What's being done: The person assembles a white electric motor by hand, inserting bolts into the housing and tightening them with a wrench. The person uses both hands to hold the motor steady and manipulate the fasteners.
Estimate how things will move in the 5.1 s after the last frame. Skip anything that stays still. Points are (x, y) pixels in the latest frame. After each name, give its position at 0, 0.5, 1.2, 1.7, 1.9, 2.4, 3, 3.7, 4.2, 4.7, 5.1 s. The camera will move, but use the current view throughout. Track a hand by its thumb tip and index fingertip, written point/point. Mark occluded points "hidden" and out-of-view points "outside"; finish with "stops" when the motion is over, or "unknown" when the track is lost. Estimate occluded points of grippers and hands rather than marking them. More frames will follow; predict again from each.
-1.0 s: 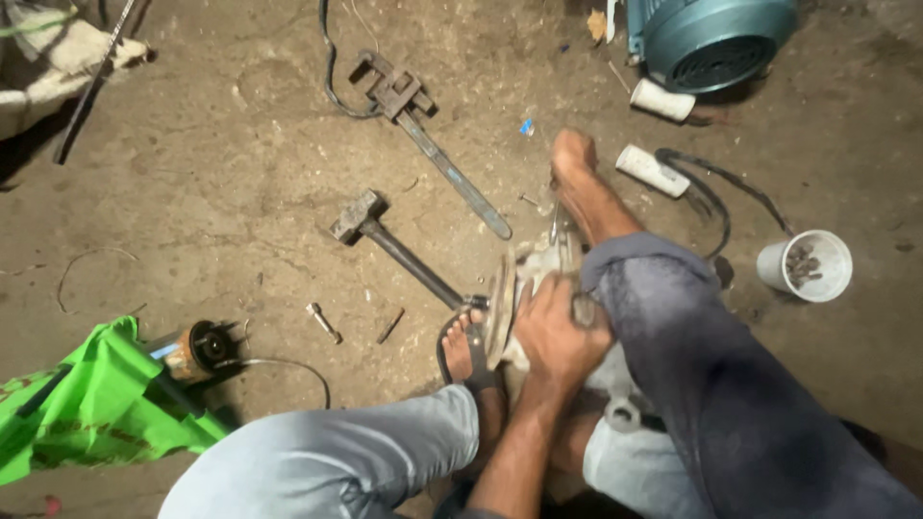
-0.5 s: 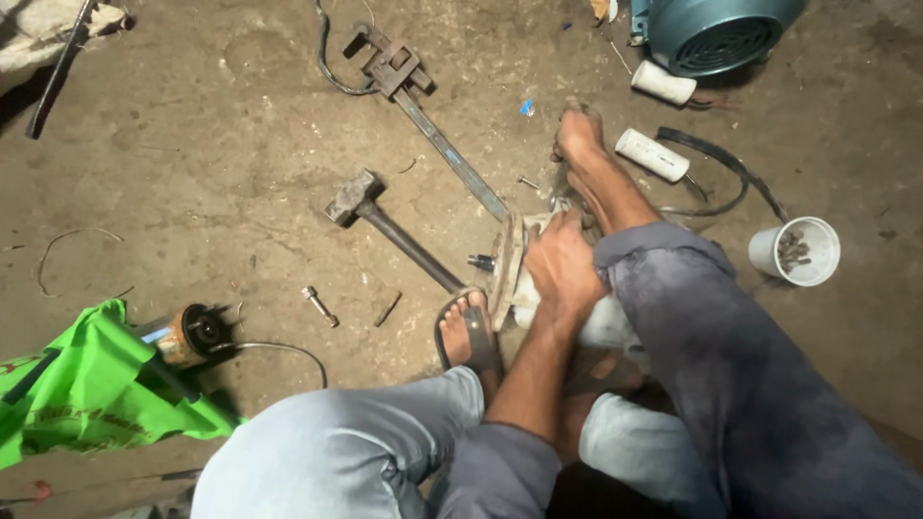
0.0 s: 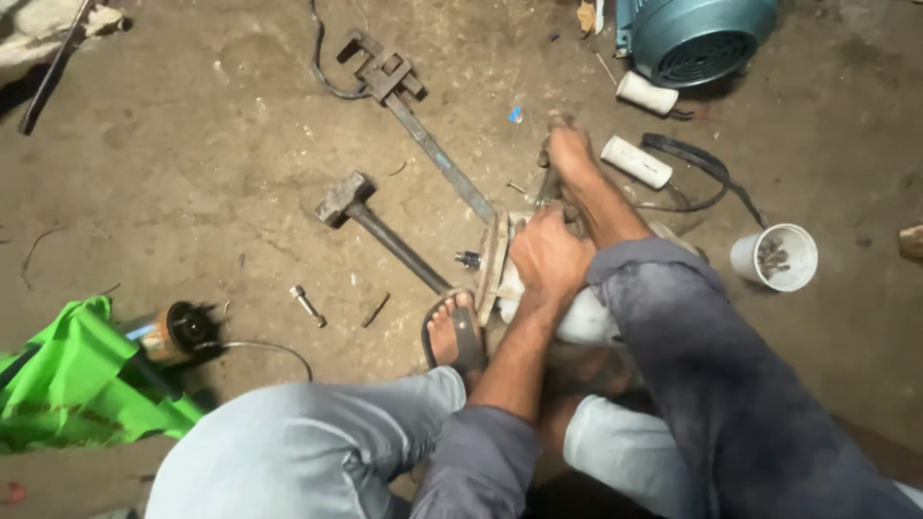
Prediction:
white electric motor: (570, 281) (558, 269) (572, 260) (585, 260) (585, 260) (585, 260) (581, 255) (583, 254) (594, 252) (598, 248) (610, 240)
metal pliers: (549, 176) (538, 164) (552, 106) (727, 247) (822, 323) hidden hidden hidden hidden hidden hidden
left hand: (586, 225)/(567, 209) (586, 197)/(559, 202) (588, 186)/(571, 190) (474, 155)/(468, 158) (422, 171)/(428, 179) (427, 193)/(421, 194) (489, 200)/(476, 234) (495, 191)/(481, 228) (512, 203)/(489, 234) (475, 213)/(488, 227) (531, 257)/(527, 250)
right hand: (550, 106)/(540, 124) (524, 116)/(522, 136) (555, 73)/(571, 57) outside (769, 309)/(781, 310) (627, 321)/(641, 306) (696, 238)/(712, 224) (695, 228)/(718, 215) (712, 217)/(727, 206) (738, 196)/(740, 185) (763, 192)/(763, 181)

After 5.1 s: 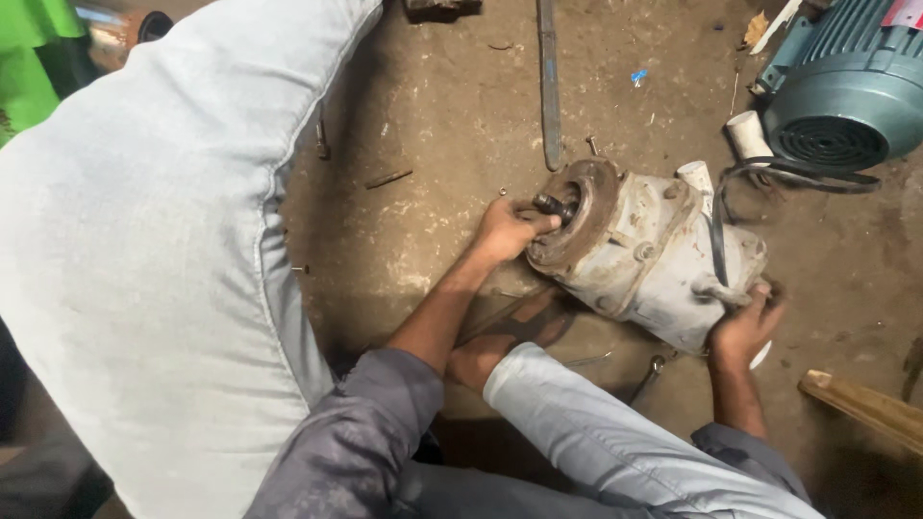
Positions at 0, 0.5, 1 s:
left hand: (553, 223)/(548, 214) (543, 218)/(538, 220) (527, 214)/(533, 219)

